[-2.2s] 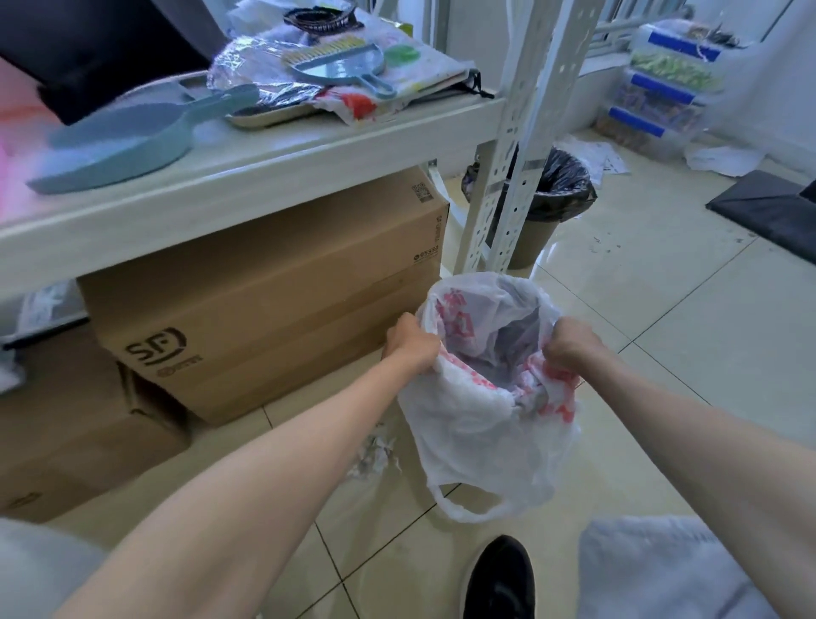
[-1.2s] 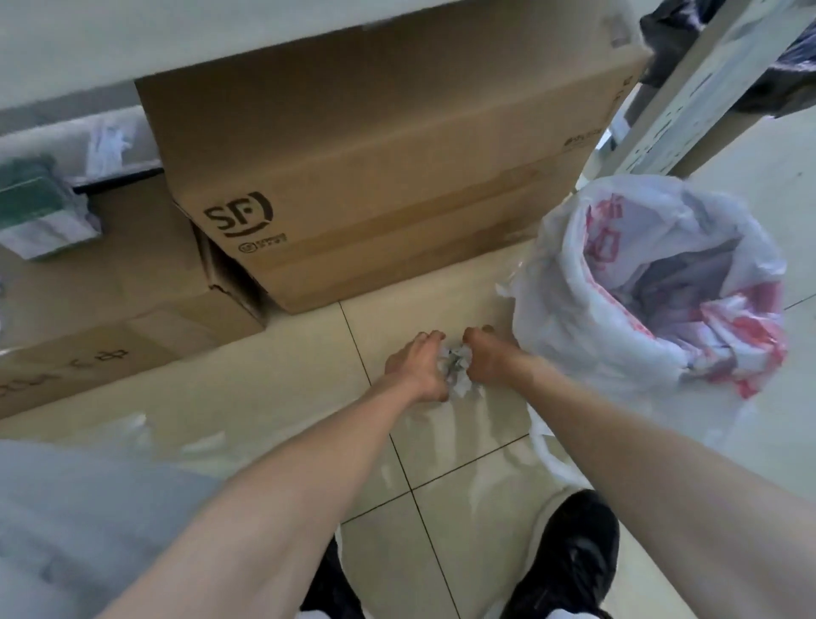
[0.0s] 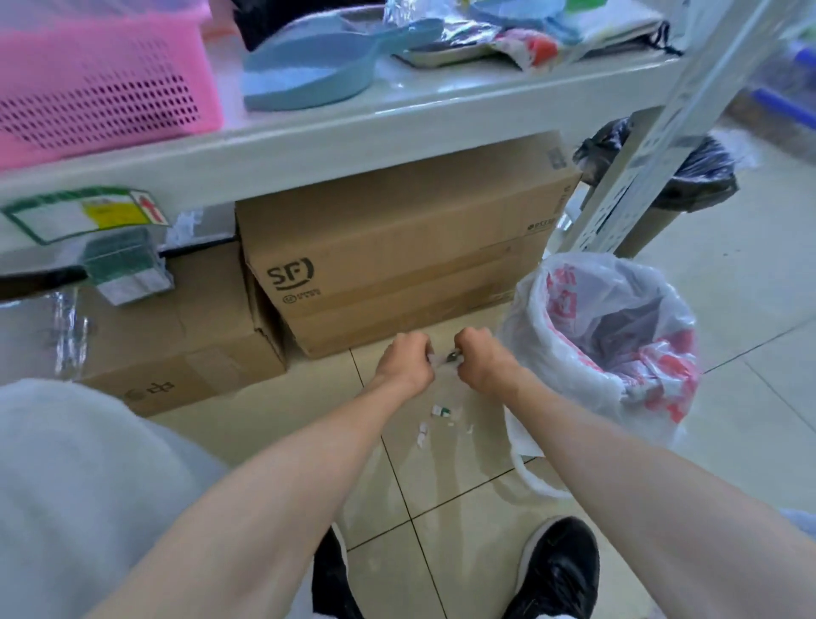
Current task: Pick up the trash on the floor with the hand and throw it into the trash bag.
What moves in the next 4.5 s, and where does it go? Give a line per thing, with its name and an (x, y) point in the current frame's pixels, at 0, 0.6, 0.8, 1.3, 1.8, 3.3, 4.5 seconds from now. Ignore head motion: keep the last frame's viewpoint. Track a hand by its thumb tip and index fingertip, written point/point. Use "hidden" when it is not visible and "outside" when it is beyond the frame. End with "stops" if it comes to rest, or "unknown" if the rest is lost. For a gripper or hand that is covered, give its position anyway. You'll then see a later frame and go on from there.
white paper scraps: (449, 359) (564, 281) (607, 298) (438, 415) (438, 415) (432, 420) (441, 423)
left hand: (423, 359)/(431, 358) (563, 282)/(564, 278) (601, 295)/(613, 286) (556, 283)/(560, 268) (413, 355)/(416, 335) (415, 421)/(422, 418) (420, 423)/(422, 423)
right hand: (467, 360)/(462, 356) (596, 295)/(596, 280) (641, 307)/(642, 294) (637, 305)/(639, 291) (476, 317)/(472, 306) (450, 415)/(448, 411) (461, 408)/(462, 400)

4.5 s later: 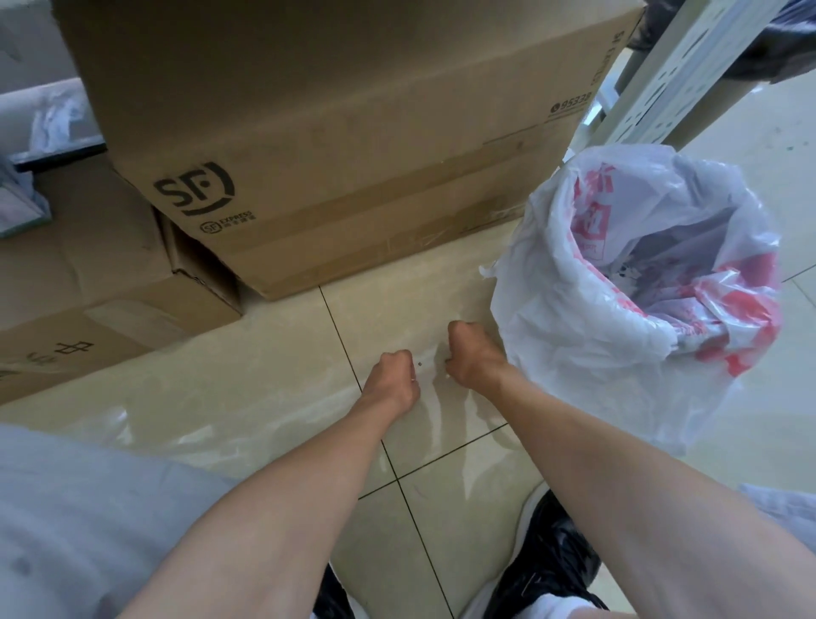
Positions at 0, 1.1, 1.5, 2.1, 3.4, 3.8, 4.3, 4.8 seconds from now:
white paper scraps: (433, 365) (630, 249) (447, 363) (447, 363) (447, 363) (446, 359) hidden hidden
left hand: (406, 374)/(409, 373) (645, 218)/(646, 197) (580, 185)/(582, 175) (421, 294)/(426, 294) (413, 358)/(423, 351) (421, 373)/(418, 356) (409, 366)/(417, 354) (392, 348)/(403, 346)
right hand: (455, 356)/(456, 346) (708, 249)/(728, 221) (707, 247)/(696, 222) (508, 253)/(496, 245) (469, 360)/(469, 356) (450, 364)/(449, 351) (453, 365)/(449, 359) (465, 342)/(456, 337)

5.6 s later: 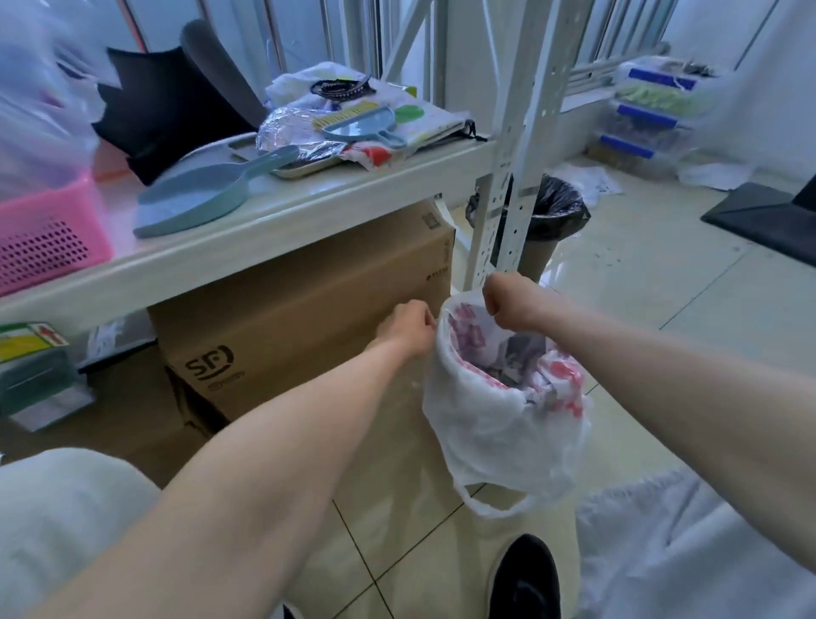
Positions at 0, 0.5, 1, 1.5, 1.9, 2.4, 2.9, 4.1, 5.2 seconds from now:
small blue broom with yellow bristles: (361, 124) (361, 124) (361, 124) (361, 124) (361, 124) (361, 124) (361, 124) (361, 124) (360, 93)
small blue dustpan: (200, 197) (200, 197) (200, 197) (200, 197) (200, 197) (200, 197) (200, 197) (200, 197) (238, 201)
left hand: (428, 324)/(433, 327) (475, 330)/(476, 334) (467, 333)/(472, 330) (443, 338)/(450, 337) (443, 351)/(423, 353) (449, 359)/(442, 360) (444, 335)/(433, 340) (213, 167)/(222, 154) (307, 148)/(289, 160)
right hand: (505, 310)/(495, 311) (513, 347)/(511, 330) (515, 340)/(509, 325) (531, 347)/(540, 338) (563, 355)/(570, 356) (558, 363)/(562, 357) (555, 337)/(563, 335) (420, 125)/(424, 123) (400, 97)/(399, 88)

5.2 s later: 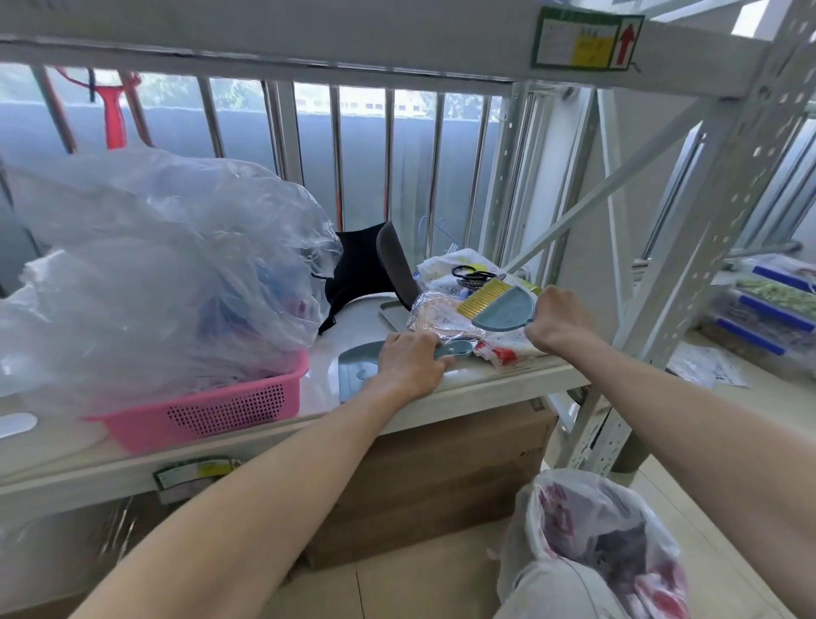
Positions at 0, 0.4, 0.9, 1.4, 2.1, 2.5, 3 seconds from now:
small blue broom with yellow bristles: (501, 306) (477, 307) (406, 340) (396, 355) (405, 358) stops
small blue dustpan: (383, 364) (386, 361) (387, 382) (380, 366) stops
left hand: (454, 352)/(436, 353) (427, 346)/(408, 334) (370, 373)/(370, 335) (420, 376)/(415, 366) (416, 380)/(416, 366) (413, 384)/(410, 371) (413, 379)/(406, 373)
right hand: (538, 327)/(538, 320) (524, 325)/(521, 328) (454, 338)/(444, 340) (435, 353)/(426, 352) (456, 342)/(442, 346) (431, 350)/(452, 353) (435, 344)/(447, 350)

